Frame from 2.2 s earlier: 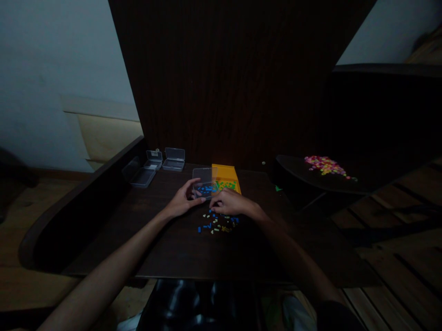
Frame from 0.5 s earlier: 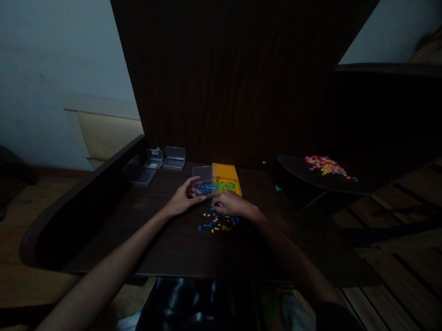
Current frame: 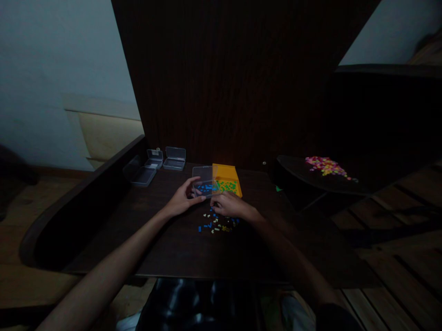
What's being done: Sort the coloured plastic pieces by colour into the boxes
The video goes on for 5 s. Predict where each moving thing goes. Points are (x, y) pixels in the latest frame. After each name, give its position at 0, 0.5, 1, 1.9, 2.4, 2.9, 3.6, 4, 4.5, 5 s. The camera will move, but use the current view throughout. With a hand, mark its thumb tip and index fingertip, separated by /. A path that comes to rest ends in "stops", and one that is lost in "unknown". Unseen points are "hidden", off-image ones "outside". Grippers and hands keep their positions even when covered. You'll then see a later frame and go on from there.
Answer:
right hand: (216, 208)/(211, 208) (216, 211)/(211, 212) (216, 212)/(211, 208) (214, 211)/(213, 210) (214, 202)/(211, 199) (201, 196)/(199, 194) (204, 196)/(199, 196) (204, 194)/(199, 195) (214, 195)/(210, 193) (219, 217)/(213, 217)

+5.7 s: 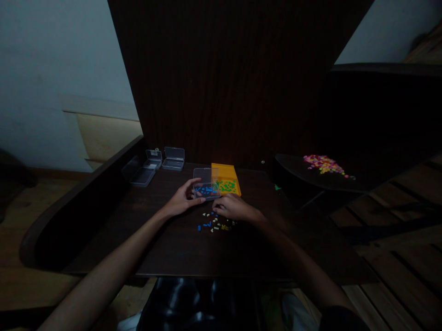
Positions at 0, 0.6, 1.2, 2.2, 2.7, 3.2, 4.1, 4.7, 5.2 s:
right hand: (216, 210)/(214, 211) (216, 215)/(212, 215) (209, 199)/(209, 196) (204, 195)/(201, 196) (215, 201)/(213, 201) (219, 216)/(215, 217) (217, 191)/(215, 191) (216, 190)/(213, 189) (217, 191)/(212, 189)

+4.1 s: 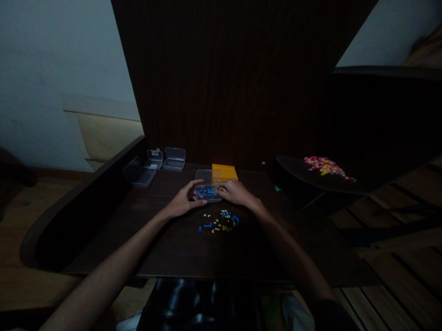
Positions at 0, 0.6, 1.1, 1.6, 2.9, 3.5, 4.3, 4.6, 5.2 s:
right hand: (218, 192)/(216, 192) (217, 191)/(214, 190) (218, 191)/(212, 190) (229, 199)/(225, 200) (228, 216)/(225, 218) (227, 220)/(226, 217) (226, 220)/(226, 215) (228, 217)/(226, 216) (222, 198)/(220, 199)

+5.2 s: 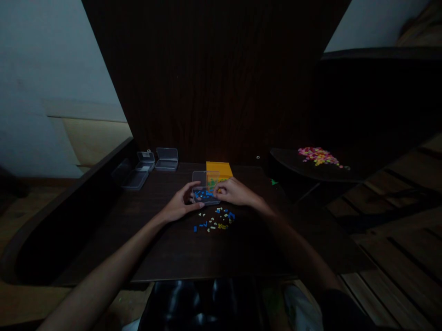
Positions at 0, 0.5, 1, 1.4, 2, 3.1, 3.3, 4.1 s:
right hand: (217, 196)/(216, 197) (212, 196)/(210, 198) (211, 194)/(208, 194) (224, 195)/(224, 196) (222, 212)/(219, 214) stops

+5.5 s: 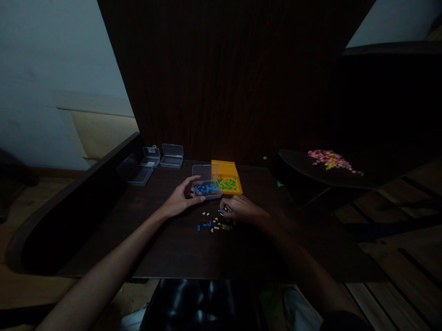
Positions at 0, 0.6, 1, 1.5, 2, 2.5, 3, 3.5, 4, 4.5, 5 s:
right hand: (223, 213)/(221, 210) (225, 206)/(223, 204) (217, 194)/(214, 193) (216, 196)/(214, 197) (221, 190)/(218, 189) (232, 211)/(231, 211) (233, 207)/(232, 210) (235, 205)/(237, 207) (237, 206)/(238, 207) (233, 210)/(230, 212) (233, 210)/(231, 211)

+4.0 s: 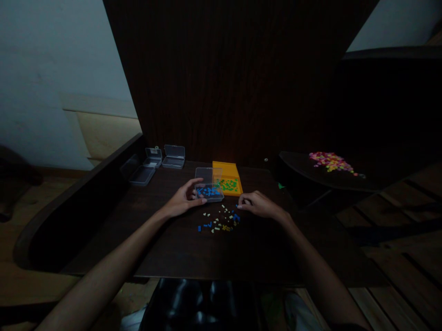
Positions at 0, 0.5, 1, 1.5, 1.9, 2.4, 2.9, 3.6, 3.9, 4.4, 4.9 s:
right hand: (238, 207)/(239, 208) (234, 211)/(231, 213) (234, 211)/(232, 212) (233, 213)/(232, 213) (221, 197)/(220, 196) (211, 194)/(209, 195) (221, 190)/(218, 191) (238, 204)/(236, 205) (230, 195)/(227, 195) (206, 194)/(203, 195) (207, 193)/(203, 194)

